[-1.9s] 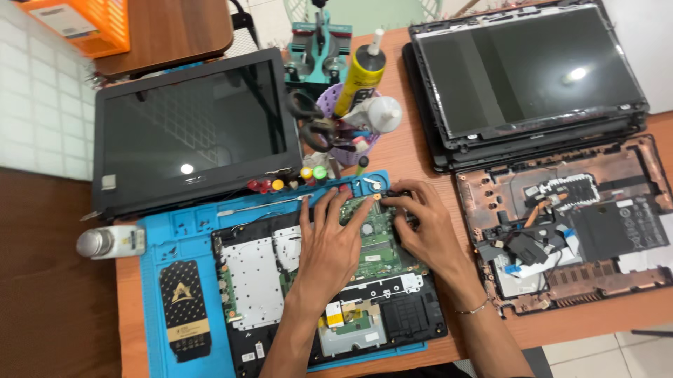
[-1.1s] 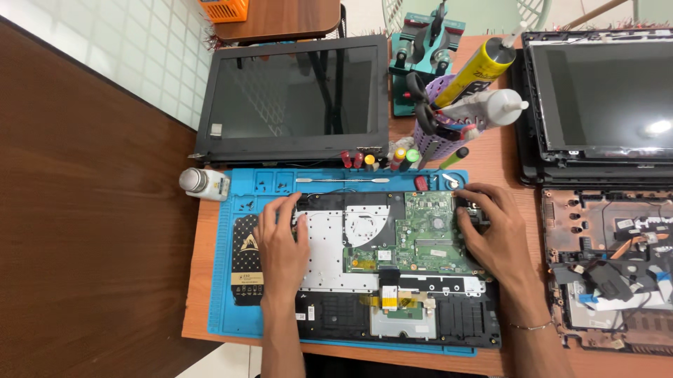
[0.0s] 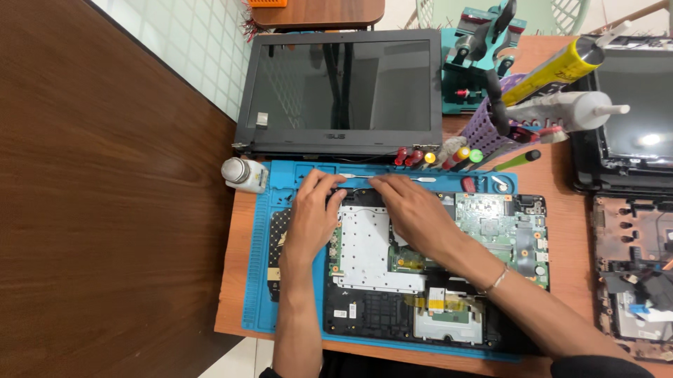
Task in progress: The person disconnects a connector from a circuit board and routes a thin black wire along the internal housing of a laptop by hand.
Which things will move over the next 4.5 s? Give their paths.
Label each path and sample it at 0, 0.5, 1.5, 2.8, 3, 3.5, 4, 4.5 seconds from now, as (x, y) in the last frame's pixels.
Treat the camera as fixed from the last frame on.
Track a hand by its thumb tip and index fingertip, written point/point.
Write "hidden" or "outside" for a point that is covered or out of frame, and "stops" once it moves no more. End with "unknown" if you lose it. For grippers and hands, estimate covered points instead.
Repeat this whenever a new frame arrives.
thin black wire: (360, 189) (356, 189) (361, 189) (363, 190) (367, 189) (372, 188) (371, 189) (382, 189)
left hand: (343, 191)/(344, 180) (339, 193)/(339, 182) (345, 197)/(342, 189) stops
right hand: (396, 208)/(374, 179) (372, 195)/(373, 186) (379, 194)/(376, 183) (400, 193)/(384, 183) (400, 192)/(396, 184) (420, 191)/(412, 182) (412, 194)/(412, 187) (433, 194)/(434, 186)

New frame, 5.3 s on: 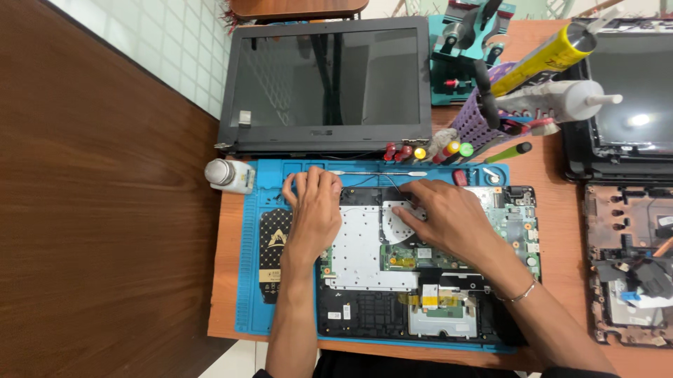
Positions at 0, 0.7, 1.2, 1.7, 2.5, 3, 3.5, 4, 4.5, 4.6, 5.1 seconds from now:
thin black wire: (368, 178) (365, 185) (379, 195) (358, 199) (366, 217) (384, 246) (383, 268) (378, 264) (368, 216) (367, 214) (381, 247)
left hand: (336, 186)/(339, 186) (333, 187)/(342, 189) (334, 194)/(347, 195) (326, 199)/(350, 194) (334, 197)/(349, 195) (326, 190)/(338, 191) (329, 191)/(340, 192) (335, 196)/(347, 196) (343, 199)/(356, 198) (342, 201)/(354, 200) (335, 198)/(349, 197)
right hand: (397, 211)/(406, 193) (379, 218)/(391, 208) (392, 222)/(382, 185) (367, 206)/(367, 200) (368, 209)/(365, 201) (368, 214)/(360, 200) (367, 223)/(357, 198) (368, 228)/(356, 202) (370, 224)/(364, 209) (372, 222)/(364, 208) (374, 219)/(368, 207)

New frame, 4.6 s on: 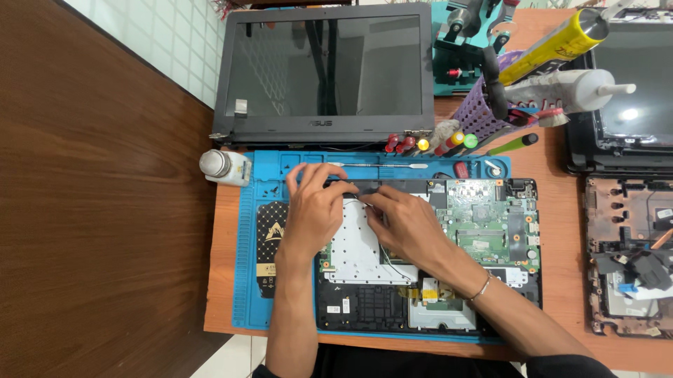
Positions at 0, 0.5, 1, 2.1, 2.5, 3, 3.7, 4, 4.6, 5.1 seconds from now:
thin black wire: (366, 206) (380, 240) (367, 208) (352, 202) (351, 201) (353, 202) (360, 199) stops
left hand: (340, 192)/(353, 192) (333, 190)/(347, 188) (340, 192)/(352, 192) (327, 190)/(342, 182) (332, 191)/(347, 192) (329, 199)/(349, 198) (330, 202)/(350, 201) (331, 196)/(349, 195) (338, 196)/(352, 195) (324, 191)/(337, 195)
right hand: (370, 214)/(363, 200) (372, 212)/(366, 199) (370, 211)/(364, 201) (362, 215)/(354, 204) (366, 223)/(353, 207) (369, 223)/(359, 209) (379, 212)/(370, 200) (379, 213)/(371, 205) (383, 214)/(373, 204) (387, 202)/(382, 192)

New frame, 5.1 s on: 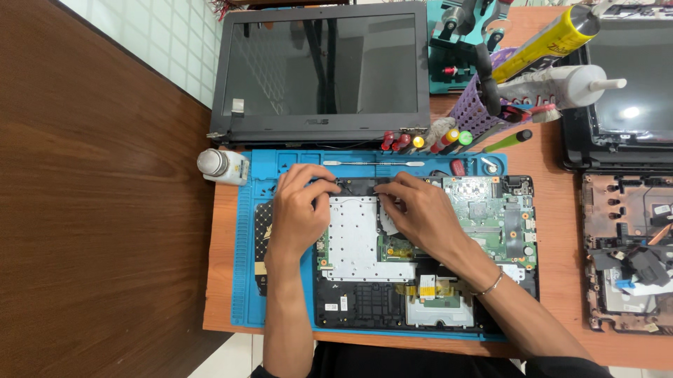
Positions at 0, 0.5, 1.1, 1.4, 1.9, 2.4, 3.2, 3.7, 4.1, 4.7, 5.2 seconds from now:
left hand: (321, 191)/(334, 194) (331, 191)/(346, 188) (316, 187)/(333, 187) (329, 189)/(345, 190) (336, 186)/(350, 188) (330, 185)/(346, 192) (335, 187)/(350, 190) (318, 186)/(330, 186) (318, 185)/(329, 185) (323, 189)/(338, 182) (327, 191)/(342, 185)
right hand: (384, 200)/(378, 191) (384, 199)/(379, 191) (383, 200)/(379, 192) (383, 202)/(379, 193) (381, 202)/(379, 193) (381, 203)/(377, 193) (380, 203)/(378, 193) (371, 212)/(371, 209) (371, 209)/(370, 207) (377, 205)/(372, 197) (368, 205)/(359, 193)

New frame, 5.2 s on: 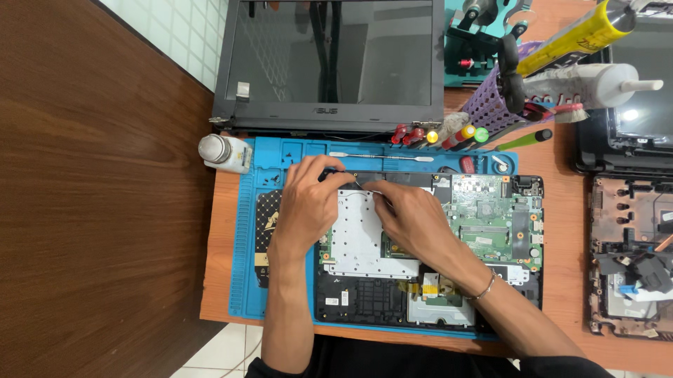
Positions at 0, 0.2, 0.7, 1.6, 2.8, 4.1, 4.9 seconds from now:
left hand: (334, 184)/(350, 178) (340, 185)/(353, 181) (337, 181)/(353, 180) (338, 200)/(360, 195) (334, 197)/(353, 197) (335, 197)/(355, 193) (335, 194)/(356, 186)
right hand: (376, 200)/(367, 187) (376, 200)/(368, 190) (372, 224)/(356, 194) (388, 191)/(384, 181) (390, 208)/(387, 198) (394, 200)/(395, 197) (395, 203)/(396, 200)

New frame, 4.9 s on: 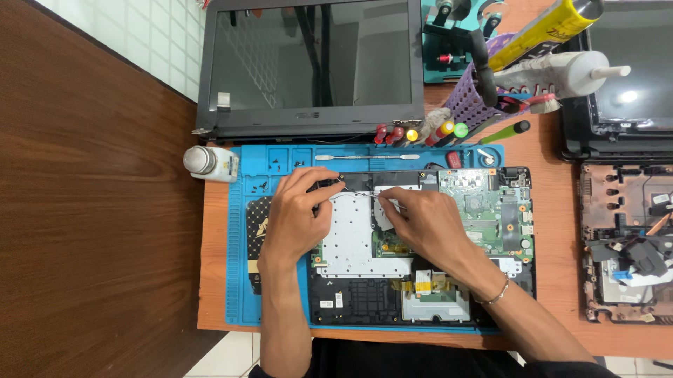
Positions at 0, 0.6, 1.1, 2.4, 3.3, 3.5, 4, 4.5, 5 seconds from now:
thin black wire: (360, 193) (354, 202) (347, 205) (359, 195) (338, 207) (339, 209) (357, 196) (364, 181) (363, 177)
left hand: (323, 197)/(343, 188) (314, 190)/(332, 179) (313, 189)/(332, 182) (324, 197)/(344, 185) (316, 199)/(338, 190) (321, 209)/(340, 194) (319, 219)/(342, 197) (326, 222)/(347, 197) (338, 223)/(347, 194)
right hand: (383, 203)/(385, 200) (375, 224)/(373, 217) (364, 228)/(361, 221) (386, 206)/(384, 199) (356, 243)/(341, 226) (357, 243)/(343, 228) (385, 209)/(376, 198) (395, 186)/(389, 174) (389, 180)/(386, 170)

